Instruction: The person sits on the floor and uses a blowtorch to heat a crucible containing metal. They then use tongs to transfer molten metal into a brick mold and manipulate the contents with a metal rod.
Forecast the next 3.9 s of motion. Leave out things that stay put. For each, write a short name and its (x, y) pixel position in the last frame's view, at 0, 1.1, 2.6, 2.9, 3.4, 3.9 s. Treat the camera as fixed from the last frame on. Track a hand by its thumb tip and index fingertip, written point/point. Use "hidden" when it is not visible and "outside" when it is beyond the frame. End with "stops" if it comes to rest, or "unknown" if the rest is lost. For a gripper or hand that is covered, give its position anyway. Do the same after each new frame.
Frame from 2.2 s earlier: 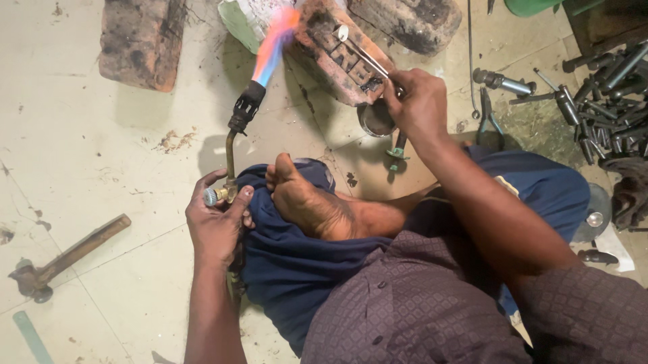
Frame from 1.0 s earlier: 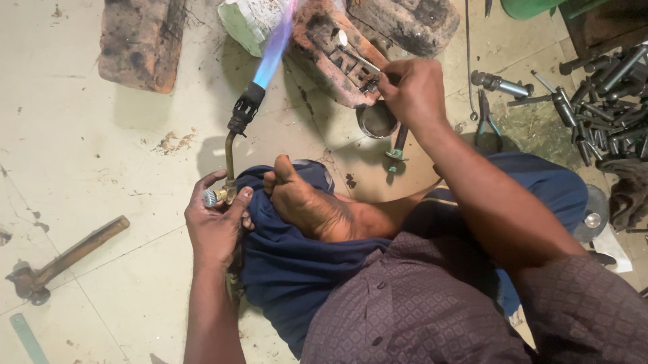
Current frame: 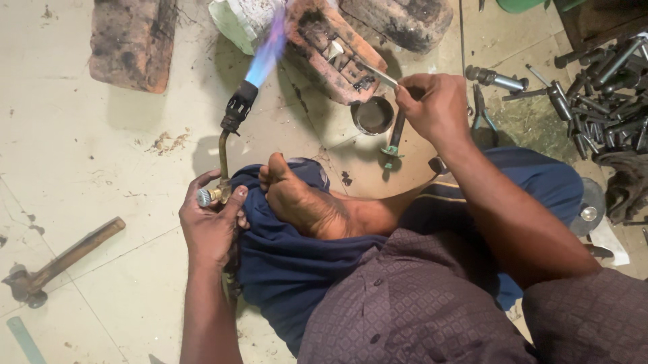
metal tweezer tongs: (381, 76) (375, 78) (380, 87) (364, 47) (360, 51) (373, 61)
small round metal disc: (336, 48) (336, 48) (336, 48) (338, 24) (334, 30) (329, 37)
right hand: (398, 90)/(402, 81) (392, 89)/(388, 87) (394, 100)/(392, 93) (389, 73)/(382, 52) (374, 88)/(372, 53) (388, 77)/(389, 68)

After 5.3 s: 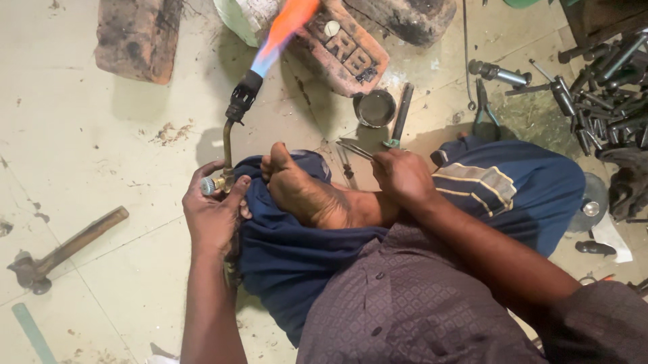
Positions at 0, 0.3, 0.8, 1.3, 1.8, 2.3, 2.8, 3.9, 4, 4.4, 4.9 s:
metal tweezer tongs: (362, 153) (364, 151) (357, 151) (357, 152) (398, 121) (406, 111) (362, 42) (392, 124) (388, 122) (390, 123) (409, 106)
right hand: (375, 165)/(377, 161) (374, 163)/(377, 161) (367, 163)/(368, 156) (368, 167)/(372, 167) (403, 133)/(407, 127) (419, 124)/(423, 115) (375, 52)/(378, 45) (398, 133)/(402, 126) (394, 133)/(397, 128) (397, 133)/(398, 125) (425, 116)/(423, 113)

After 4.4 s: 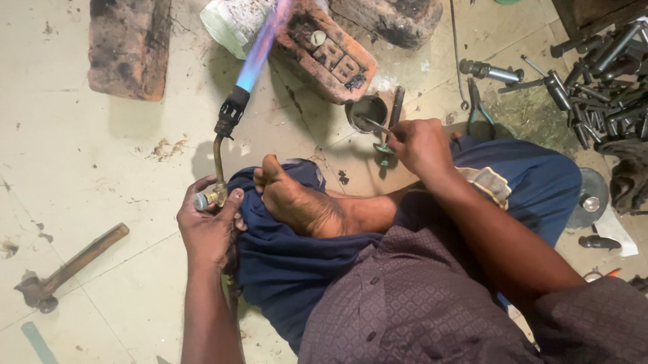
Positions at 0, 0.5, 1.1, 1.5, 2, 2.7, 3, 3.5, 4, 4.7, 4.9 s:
gas blowtorch: (220, 182) (220, 182) (221, 183) (221, 183) (223, 185) (319, 149) (323, 150) (325, 145) (327, 144) (321, 147) (310, 153)
metal tweezer tongs: (382, 128) (399, 111) (352, 52) (352, 54) (356, 162) stops
left hand: (241, 192)/(220, 178) (242, 193)/(220, 178) (241, 193)/(221, 178) (241, 192)/(221, 177) (246, 193)/(218, 173) (341, 155)/(311, 136) (338, 137)/(314, 154) (330, 133)/(316, 154) (332, 131)/(316, 155) (339, 167)/(305, 157) (331, 216)/(308, 194)
right hand: (390, 138)/(390, 129) (416, 120)/(414, 116) (368, 61)/(368, 54) (367, 63)/(372, 56) (372, 182)/(370, 170) (317, 228)/(311, 175) (321, 236)/(306, 186) (325, 236)/(310, 182) (327, 237)/(313, 181) (324, 236)/(317, 171) (318, 245)/(312, 169)

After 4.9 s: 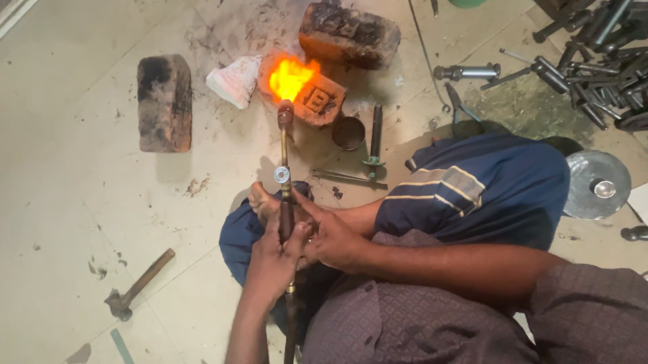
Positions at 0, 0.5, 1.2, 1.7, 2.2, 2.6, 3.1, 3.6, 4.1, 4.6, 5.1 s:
gas blowtorch: (283, 175) (279, 182) (283, 178) (282, 182) (253, 183) (263, 184) (267, 183) (266, 184) (284, 182) (284, 182) (282, 173)
metal tweezer tongs: (349, 179) (349, 179) (349, 179) (349, 179) (349, 179) (349, 179) (349, 179) (349, 179) (332, 174) (327, 163) (325, 87)
long thin metal rod: (425, 53) (425, 53) (425, 53) (453, 28) (373, 124) (366, 122) (366, 122) (371, 136) (330, 162) stops
left hand: (300, 226)/(287, 210) (288, 227)/(289, 218) (294, 223)/(295, 220) (293, 226)/(291, 218) (274, 223)/(277, 216) (281, 224)/(280, 214) (284, 225)/(283, 217) (282, 226)/(281, 216) (295, 226)/(291, 215) (294, 224)/(289, 213) (296, 211)/(287, 203)
right hand: (299, 253)/(292, 188) (414, 120)/(417, 111) (435, 84)/(436, 78) (463, 86)/(463, 86) (410, 163)/(392, 124) (413, 152)/(388, 121) (409, 159)/(390, 121) (425, 173)/(411, 147) (344, 202)/(342, 171) (333, 178)/(340, 168) (337, 102)/(341, 95)

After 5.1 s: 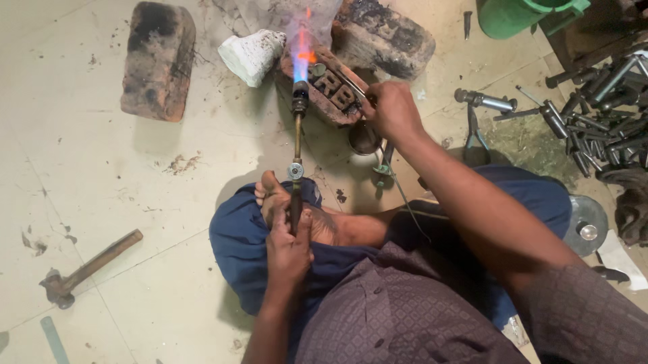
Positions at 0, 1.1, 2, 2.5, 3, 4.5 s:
metal tweezer tongs: (353, 85) (331, 73) (326, 76) (328, 77) (365, 109) (429, 124)
small round metal disc: (319, 70) (308, 62) (304, 61) (306, 62) hidden hidden
long thin metal rod: (392, 174) (392, 174) (392, 174) (392, 174) (392, 174) (405, 179)
right hand: (364, 103)/(368, 96) (344, 90)/(345, 91) (339, 94)/(342, 102) (335, 94)/(344, 96) (375, 122)/(380, 118) (399, 190)/(397, 174)

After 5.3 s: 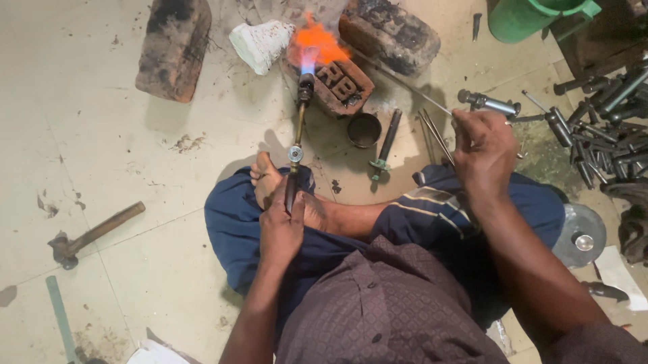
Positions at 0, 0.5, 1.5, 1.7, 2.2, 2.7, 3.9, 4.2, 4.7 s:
long thin metal rod: (430, 101) (404, 101) (399, 84) (403, 87) (407, 85) (414, 87) (419, 97) (421, 101) (422, 102)
right hand: (455, 121)/(456, 112) (431, 120)/(430, 112) (429, 104)/(419, 96) (434, 109)/(424, 98) (436, 107)/(429, 99) (436, 108)/(435, 102) (442, 120)/(438, 113) (445, 127)/(441, 115) (444, 127)/(443, 118)

